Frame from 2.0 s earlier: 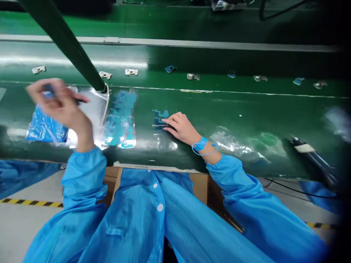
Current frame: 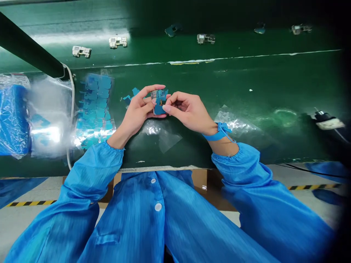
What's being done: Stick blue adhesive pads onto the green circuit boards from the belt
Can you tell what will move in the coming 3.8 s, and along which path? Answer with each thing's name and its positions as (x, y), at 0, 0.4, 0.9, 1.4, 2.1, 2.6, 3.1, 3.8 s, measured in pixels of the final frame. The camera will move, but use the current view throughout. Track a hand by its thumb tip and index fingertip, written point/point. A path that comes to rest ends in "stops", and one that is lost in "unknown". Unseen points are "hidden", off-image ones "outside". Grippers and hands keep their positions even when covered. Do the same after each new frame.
left hand: (161, 101)/(163, 88) (158, 93)/(167, 91) (157, 92)/(167, 93) (159, 92)/(167, 93) (158, 92)/(167, 93) (159, 92)/(167, 93) (158, 92)/(167, 94) (155, 88)/(168, 93)

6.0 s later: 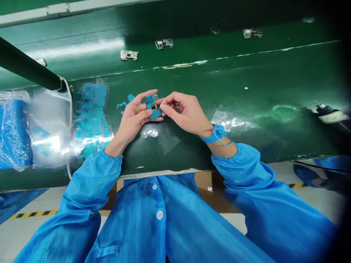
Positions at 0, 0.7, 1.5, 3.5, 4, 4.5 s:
small circuit board with metal shields: (152, 107) (146, 108) (162, 44) stops
blue adhesive pad: (152, 107) (146, 108) (162, 43) stops
small circuit board with metal shields: (42, 63) (42, 63) (42, 63) hidden (124, 94) (149, 93)
left hand: (156, 110)/(156, 92) (154, 101)/(154, 97) (88, 86)/(98, 86) unknown
right hand: (159, 107)/(164, 110) (152, 114)/(160, 117) (119, 86)/(130, 95) unknown

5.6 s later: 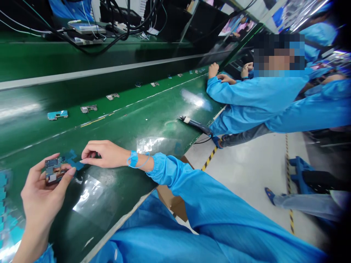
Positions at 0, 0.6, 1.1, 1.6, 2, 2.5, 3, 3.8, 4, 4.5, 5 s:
small circuit board with metal shields: (54, 169) (59, 166) (74, 167) (78, 167) (77, 168) stops
blue adhesive pad: (74, 160) (72, 156) (76, 165) (77, 168) (76, 169) (76, 169) (75, 170) stops
left hand: (76, 172)/(56, 152) (60, 163)/(54, 155) (68, 165)/(72, 155) (64, 164)/(76, 154) (64, 164)/(77, 155) (65, 164)/(77, 155) (65, 164)/(77, 155) (65, 165)/(77, 157) stops
right hand: (78, 166)/(85, 160) (77, 163)/(85, 159) (79, 172)/(88, 168) (79, 179)/(91, 169) (75, 179)/(91, 168) (77, 179)/(92, 167) (75, 180)/(91, 168) (75, 180)/(90, 168) (75, 180)/(91, 168) (75, 184)/(89, 170) (75, 184)/(91, 170)

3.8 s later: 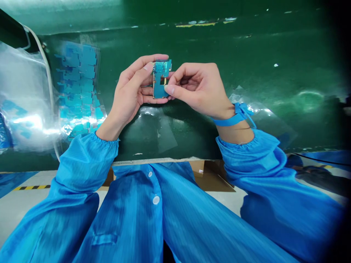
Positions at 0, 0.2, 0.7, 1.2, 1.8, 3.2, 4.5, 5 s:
small circuit board with metal shields: (161, 80) (162, 79) (162, 78) (162, 78) (162, 78) (161, 82) (152, 78) (151, 83)
blue adhesive pad: (160, 80) (160, 79) (161, 78) (161, 79) (161, 79) (160, 82) (151, 78) (151, 83)
left hand: (157, 61)/(168, 61) (157, 61)/(168, 60) (159, 59)/(167, 60) (157, 59)/(167, 60) (159, 60)/(167, 61) (150, 55)/(169, 60) (168, 82)/(155, 45) (164, 71)/(160, 58)
right hand: (162, 92)/(172, 90) (161, 92)/(172, 90) (163, 96)/(172, 91) (163, 95)/(172, 92) (161, 95)/(173, 91) (159, 94)/(172, 92) (176, 66)/(173, 77) (164, 81)/(169, 92)

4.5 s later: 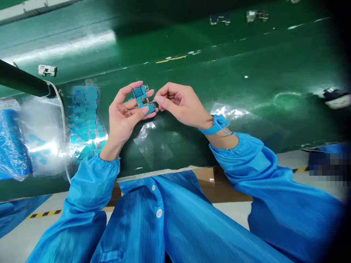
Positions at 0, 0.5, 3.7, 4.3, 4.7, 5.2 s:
small circuit board with metal shields: (144, 101) (145, 105) outside stops
blue adhesive pad: (144, 101) (145, 105) outside stops
small circuit board with metal shields: (47, 70) (47, 70) (130, 85) (137, 101) (141, 99) (146, 103)
blue adhesive pad: hidden hidden (155, 79) (151, 92) (158, 86) (149, 103)
left hand: (151, 110)/(139, 85) (147, 102)/(145, 91) (124, 79)/(130, 77) (155, 102)/(143, 90) (138, 90)/(146, 86) (147, 97)/(148, 89)
right hand: (154, 99)/(157, 103) (150, 108)/(156, 113) (158, 92)/(161, 88) (157, 95)/(159, 97) (160, 95)/(165, 98) (150, 114)/(157, 111)

